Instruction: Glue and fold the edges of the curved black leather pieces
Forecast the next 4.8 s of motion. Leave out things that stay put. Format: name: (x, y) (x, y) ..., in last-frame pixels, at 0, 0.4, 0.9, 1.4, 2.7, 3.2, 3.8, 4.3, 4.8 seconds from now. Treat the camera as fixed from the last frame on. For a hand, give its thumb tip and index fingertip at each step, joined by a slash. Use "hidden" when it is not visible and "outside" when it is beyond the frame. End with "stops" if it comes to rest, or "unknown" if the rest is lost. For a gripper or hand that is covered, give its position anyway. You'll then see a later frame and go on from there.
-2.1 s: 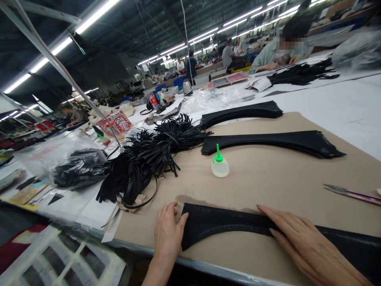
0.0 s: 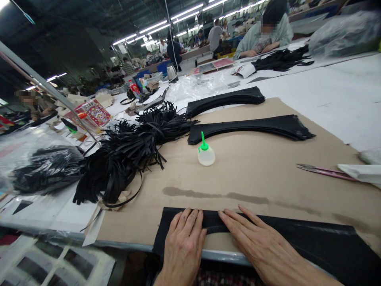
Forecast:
curved black leather piece with folded edge: (241, 224) (235, 223) (237, 224) (231, 224) (240, 224) (251, 230) (246, 224) (235, 222) (267, 130)
left hand: (203, 228)/(204, 212) (178, 225)/(182, 214) (183, 223)/(187, 209) (167, 226)/(173, 212) (175, 233)/(182, 213) unknown
right hand: (249, 239)/(219, 220) (249, 238)/(220, 220) (248, 239)/(219, 219) (248, 238)/(220, 219) (246, 249)/(220, 221) (264, 264)/(245, 219) (348, 241)/(328, 209) (350, 240)/(339, 235) outside

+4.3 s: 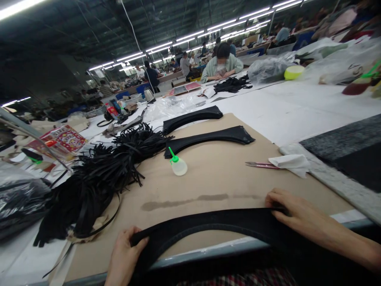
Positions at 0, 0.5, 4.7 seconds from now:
curved black leather piece with folded edge: (205, 220) (204, 142) (202, 136)
curved black leather piece with glue band: (357, 155) (357, 155) outside
right hand: (275, 211)/(270, 209) (286, 127)/(273, 117) outside

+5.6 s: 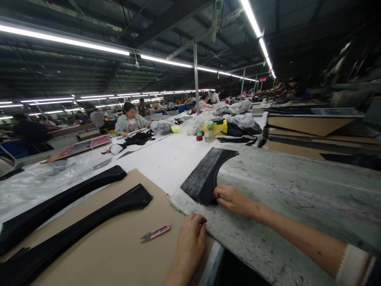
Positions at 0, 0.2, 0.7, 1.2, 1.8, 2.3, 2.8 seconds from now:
curved black leather piece with glue band: (208, 171) (208, 171) (208, 170) (209, 171) hidden hidden (188, 220)
left hand: (203, 225)/(210, 224) (208, 222)/(215, 210) (220, 213)/(214, 199) (208, 200)/(209, 197) (204, 197)/(206, 190) (205, 199)/(207, 189) (163, 262)/(178, 262)
right hand: (220, 199)/(218, 202) (218, 192)/(217, 195) (216, 189)/(213, 191) (214, 176)/(213, 176) unknown

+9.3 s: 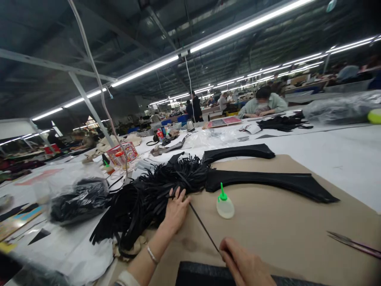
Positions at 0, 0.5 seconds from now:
left hand: (188, 206)/(193, 199) (177, 192)/(184, 187)

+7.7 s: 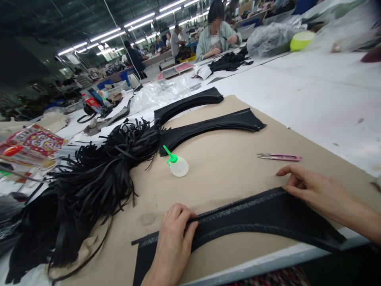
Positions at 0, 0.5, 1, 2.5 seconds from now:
thin black strip: (211, 211) (212, 211) (212, 210) (228, 207)
left hand: (194, 220)/(198, 221) (195, 213)/(198, 219) (192, 215)/(200, 201) (218, 228)/(221, 210)

